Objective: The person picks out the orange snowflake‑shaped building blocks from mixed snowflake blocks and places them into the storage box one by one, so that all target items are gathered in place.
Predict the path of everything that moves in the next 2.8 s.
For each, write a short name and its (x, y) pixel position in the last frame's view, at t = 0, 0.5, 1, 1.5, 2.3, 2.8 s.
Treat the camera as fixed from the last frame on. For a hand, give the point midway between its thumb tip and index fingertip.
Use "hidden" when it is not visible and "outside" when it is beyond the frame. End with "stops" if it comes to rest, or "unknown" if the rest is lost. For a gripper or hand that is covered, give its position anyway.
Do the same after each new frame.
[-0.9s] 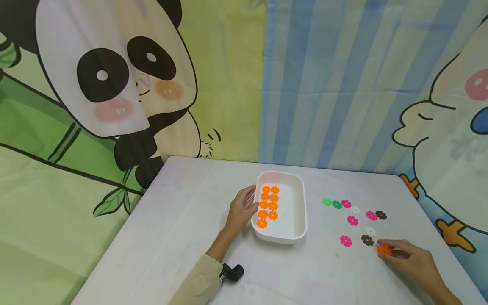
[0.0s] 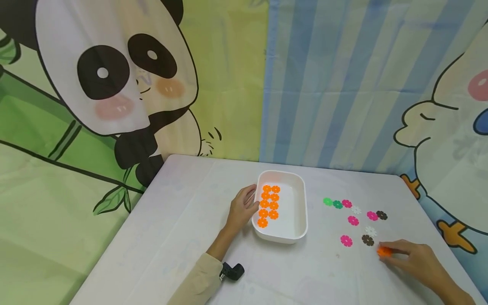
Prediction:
orange snowflake block: (384, 252) (337, 213) (296, 204) (274, 214) (274, 221) (274, 223)
right hand: (382, 254) (336, 217) (293, 206) (273, 214) (270, 224) (269, 227)

